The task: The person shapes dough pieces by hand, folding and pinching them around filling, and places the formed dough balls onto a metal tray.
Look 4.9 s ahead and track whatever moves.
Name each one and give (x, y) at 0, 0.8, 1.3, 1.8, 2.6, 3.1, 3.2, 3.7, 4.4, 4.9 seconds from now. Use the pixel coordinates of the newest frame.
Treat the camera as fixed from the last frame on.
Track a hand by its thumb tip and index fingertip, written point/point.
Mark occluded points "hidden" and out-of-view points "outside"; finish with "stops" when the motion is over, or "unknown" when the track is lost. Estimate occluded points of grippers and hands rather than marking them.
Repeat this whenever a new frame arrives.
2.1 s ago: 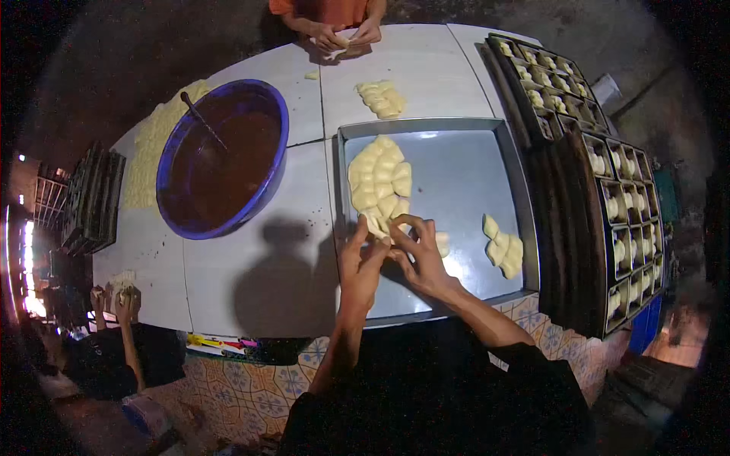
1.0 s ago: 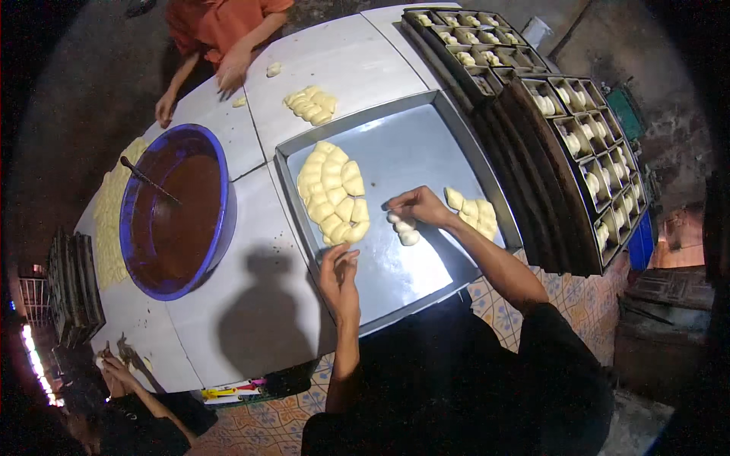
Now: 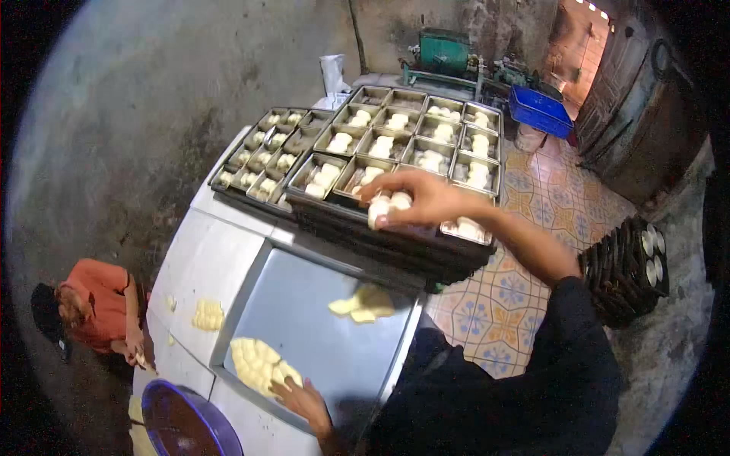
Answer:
pale filled dough piece: (380, 206) (406, 103) hidden hidden hidden hidden hidden hidden hidden hidden
pair of small dough rolls: (394, 207) (412, 104) hidden hidden hidden hidden hidden hidden hidden hidden
pale filled dough piece: (341, 306) (341, 306) (344, 303) (300, 388) (221, 411) (237, 413) (275, 397) (314, 395) (334, 354) (332, 354)
pale filled dough piece: hidden hidden hidden hidden hidden hidden hidden hidden (360, 308) (314, 354)
left hand: (308, 381)/(290, 380) (311, 387)/(286, 388) (341, 390)/(324, 383) (311, 413)/(295, 403) (196, 438)/(206, 410) (209, 437)/(227, 409) (236, 425)/(253, 396) (313, 399)/(313, 394) (314, 401)/(310, 396) (322, 393)/(307, 383)
right hand: (377, 222)/(361, 198) (390, 90)/(382, 80) (377, 303)/(358, 302) (305, 396)/(293, 384) (294, 409)/(268, 379) (284, 390)/(275, 380) (283, 389)/(280, 387) (313, 393)/(301, 389) (345, 352)/(326, 343) (313, 357)/(304, 344)

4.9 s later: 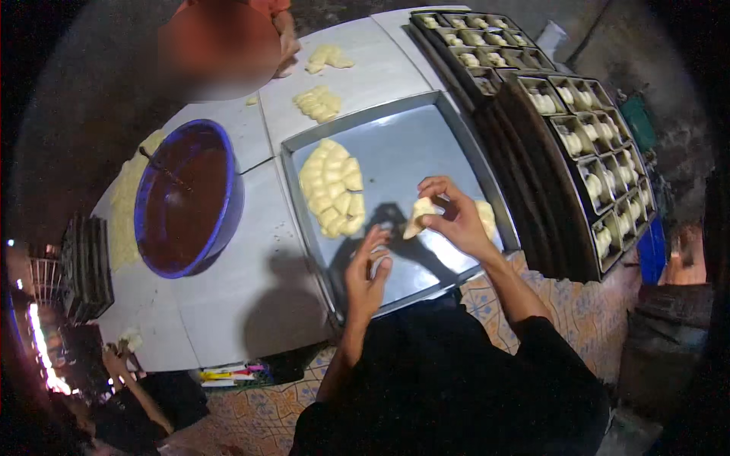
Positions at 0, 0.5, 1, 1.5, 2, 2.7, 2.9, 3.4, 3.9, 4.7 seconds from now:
pale filled dough piece: (421, 214) (355, 248) (219, 215) (328, 219) (374, 256) (403, 215) stops
pale filled dough piece: hidden (462, 221) (462, 221) (462, 221) (462, 221) (465, 220) (466, 219) (363, 257) (200, 196) (336, 234)
left hand: (385, 253)/(378, 233) (321, 254)/(343, 237) (191, 180)/(218, 201) (282, 226)/(309, 213) (372, 249)/(371, 251) (344, 254)/(337, 242) (352, 257)/(348, 247) (361, 258)/(358, 245) (191, 184)/(206, 193) (344, 242)/(336, 225)
right hand: (419, 215)/(421, 197) (344, 264)/(328, 235) (337, 243)/(334, 201) (340, 229)/(333, 214) (376, 260)/(370, 244) (435, 212)/(426, 196) (453, 230)/(452, 225) (355, 243)/(345, 234) (341, 247)/(331, 210) (355, 241)/(348, 229)

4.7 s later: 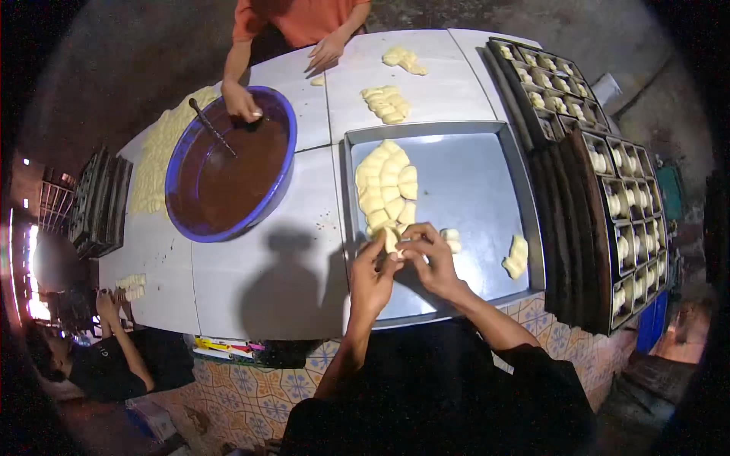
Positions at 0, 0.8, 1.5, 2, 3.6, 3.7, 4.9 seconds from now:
pale filled dough piece: (454, 246) (461, 236) (468, 226) (653, 171) hidden hidden hidden
pale filled dough piece: (451, 235) (457, 228) (462, 222) (651, 170) hidden hidden hidden
pale filled dough piece: (391, 241) (448, 228) (464, 218) (649, 169) hidden hidden hidden
pale filled dough piece: hidden hidden hidden hidden (478, 257) (470, 263) (420, 260)
left hand: (394, 249)/(388, 230) (408, 260)/(407, 254) (388, 251)/(391, 251) (467, 253)/(467, 250) (466, 286)/(464, 244) (466, 286)/(466, 249) (415, 265)/(409, 246)
right hand: (405, 250)/(402, 238) (449, 238)/(442, 222) (458, 217)/(457, 205) (647, 168)/(649, 157) (487, 261)/(483, 251) (483, 265)/(479, 254) (424, 257)/(418, 245)

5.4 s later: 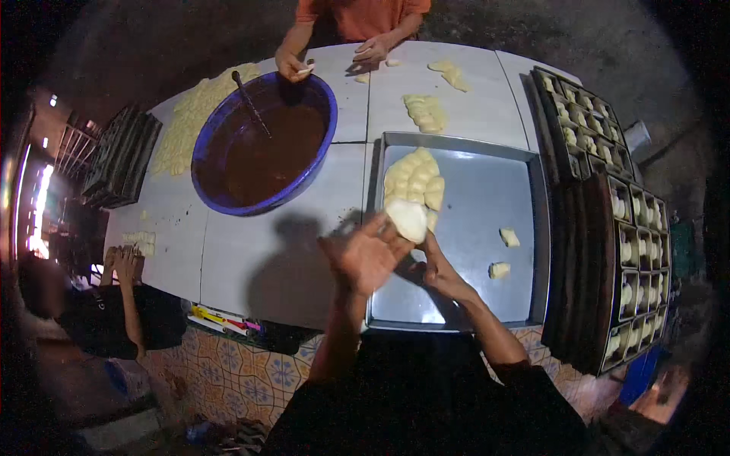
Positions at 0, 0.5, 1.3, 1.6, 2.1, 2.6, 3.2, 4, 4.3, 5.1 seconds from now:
pale filled dough piece: (407, 220) (312, 160) (448, 283) (453, 313) (467, 284) stops
pale filled dough piece: (500, 270) (500, 270) (500, 270) (500, 270) (498, 270) (452, 299) (433, 236) (408, 249) (437, 273) (459, 276)
left hand: (325, 228)/(392, 205) (301, 137)/(324, 161) (440, 274)/(440, 277) (452, 310)/(450, 287) (445, 320)/(442, 309) (442, 304)/(442, 290) (331, 238)/(408, 217) (366, 227)/(403, 227) (431, 279)/(433, 268) (432, 284)/(429, 267)
right hand: (421, 270)/(420, 221) (413, 243)/(415, 217) (448, 287)/(446, 274) (453, 303)/(443, 287) (490, 274)/(492, 261) (456, 298)/(455, 283) (445, 275)/(434, 232) (426, 245)/(417, 246) (443, 278)/(442, 264) (471, 280)/(464, 263)

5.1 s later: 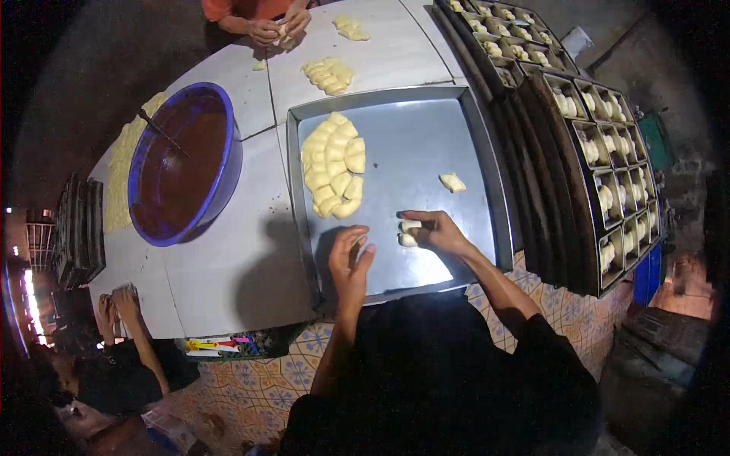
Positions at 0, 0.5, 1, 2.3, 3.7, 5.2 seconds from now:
pale filled dough piece: (453, 182) (398, 213) (361, 245) (382, 229) (413, 214) (413, 214)
pale filled dough piece: hidden hidden hidden (350, 188) (356, 196) (274, 166)
left hand: (374, 246)/(365, 229) (378, 240)/(369, 220) (330, 236)/(354, 221) (373, 235)/(375, 227) (360, 233)/(334, 201) (217, 157)/(266, 153)
right hand: (423, 227)/(411, 211) (399, 220)/(397, 203) (345, 256)/(336, 219) (383, 227)/(378, 214) (352, 200)/(356, 190) (349, 206)/(347, 178)

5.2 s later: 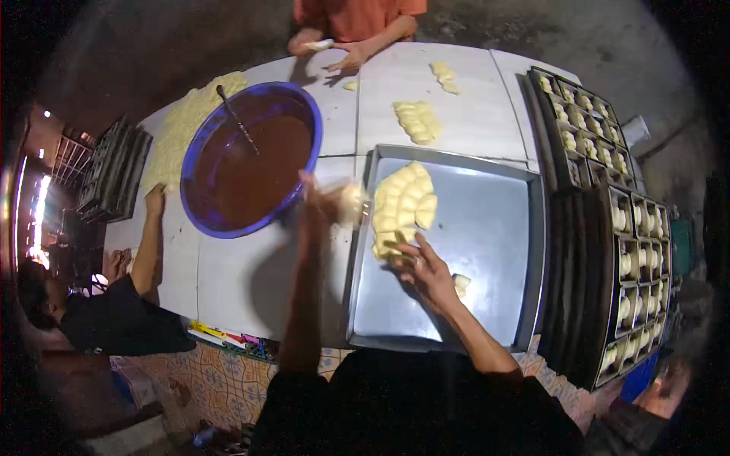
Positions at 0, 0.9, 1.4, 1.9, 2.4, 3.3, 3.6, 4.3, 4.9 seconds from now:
pale filled dough piece: (351, 203) (449, 315) (471, 304) stops
pale filled dough piece: hidden (408, 267) (408, 267) (398, 263) (413, 303) (296, 175) (391, 252) (456, 320) (476, 292)
left hand: (298, 176)/(345, 186) (447, 304)/(443, 304) (428, 306)/(427, 296) (377, 289)/(379, 286) (411, 298)/(405, 285) (279, 154)/(301, 178) (360, 235)/(388, 233) (444, 308)/(440, 301) (409, 295)/(411, 286)
right hand: (412, 263)/(414, 234) (453, 309)/(450, 301) (465, 314)/(489, 274) (396, 284)/(389, 273) (413, 292)/(410, 274) (398, 279)/(403, 238) (406, 257)/(398, 252) (454, 304)/(452, 290) (479, 295)/(475, 279)

